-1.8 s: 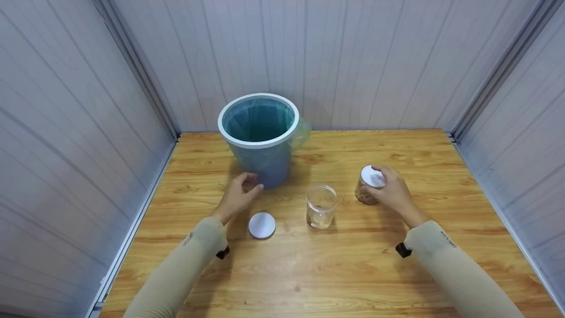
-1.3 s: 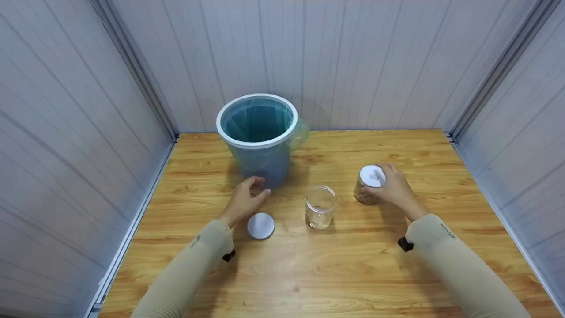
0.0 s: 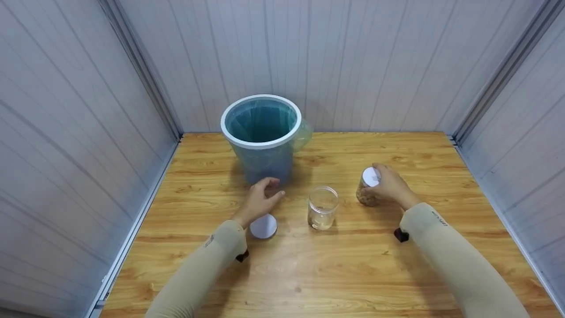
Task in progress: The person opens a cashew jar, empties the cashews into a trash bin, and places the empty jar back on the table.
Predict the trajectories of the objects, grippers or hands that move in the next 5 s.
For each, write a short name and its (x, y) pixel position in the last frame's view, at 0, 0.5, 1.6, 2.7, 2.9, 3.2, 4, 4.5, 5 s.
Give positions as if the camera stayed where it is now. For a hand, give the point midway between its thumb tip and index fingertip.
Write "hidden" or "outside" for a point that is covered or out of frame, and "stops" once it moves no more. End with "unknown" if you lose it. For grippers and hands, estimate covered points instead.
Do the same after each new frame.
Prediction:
clear jar of cashews: (369, 189) (368, 189) (367, 178) (354, 167) (350, 168) (344, 170) (332, 173) (327, 175) (323, 176)
white jar lid with printed label: (373, 178) (373, 177) (373, 166) (363, 157) (359, 156) (355, 159) (346, 163) (340, 166) (337, 168)
left hand: (279, 185) (283, 182) (296, 171) (315, 167) (317, 167) (321, 169) (330, 175) (331, 177) (326, 178)
right hand: (365, 174) (365, 174) (366, 164) (352, 155) (348, 155) (344, 156) (333, 162) (327, 163) (329, 164)

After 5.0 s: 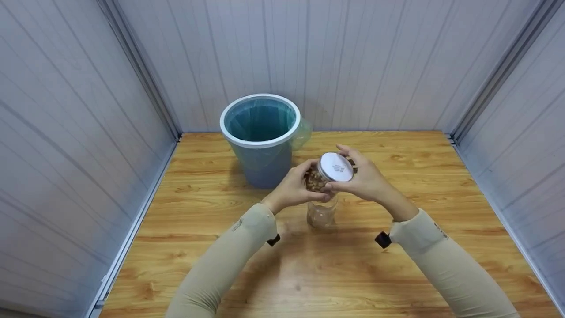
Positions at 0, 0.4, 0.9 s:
white jar lid with printed label: (336, 167) (328, 159) (327, 159)

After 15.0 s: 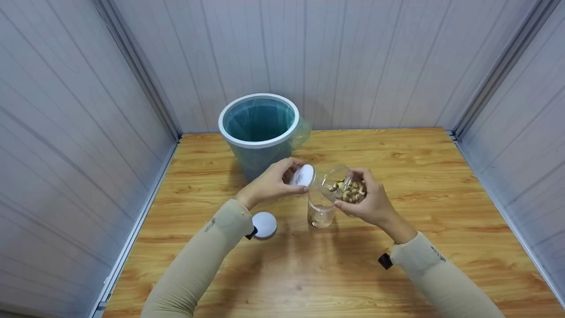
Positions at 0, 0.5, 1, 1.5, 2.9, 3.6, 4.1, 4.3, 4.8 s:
clear jar of cashews: (343, 185) (345, 185) (348, 183) (350, 184) (353, 186) stops
white jar lid with printed label: (302, 178) (296, 181) (293, 184) (290, 189) (285, 202) (289, 208) stops
left hand: (305, 175) (298, 179) (294, 183) (292, 187) (286, 200) (288, 206) stops
right hand: (339, 187) (341, 186) (344, 184) (346, 185) (349, 187) stops

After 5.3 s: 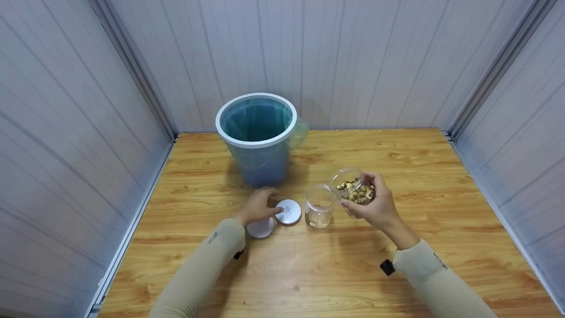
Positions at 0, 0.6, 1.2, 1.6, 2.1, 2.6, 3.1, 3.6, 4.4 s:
left hand: (278, 202) (267, 197) (257, 192) (252, 187) (245, 181) (239, 176) (233, 169) (226, 160) (220, 140)

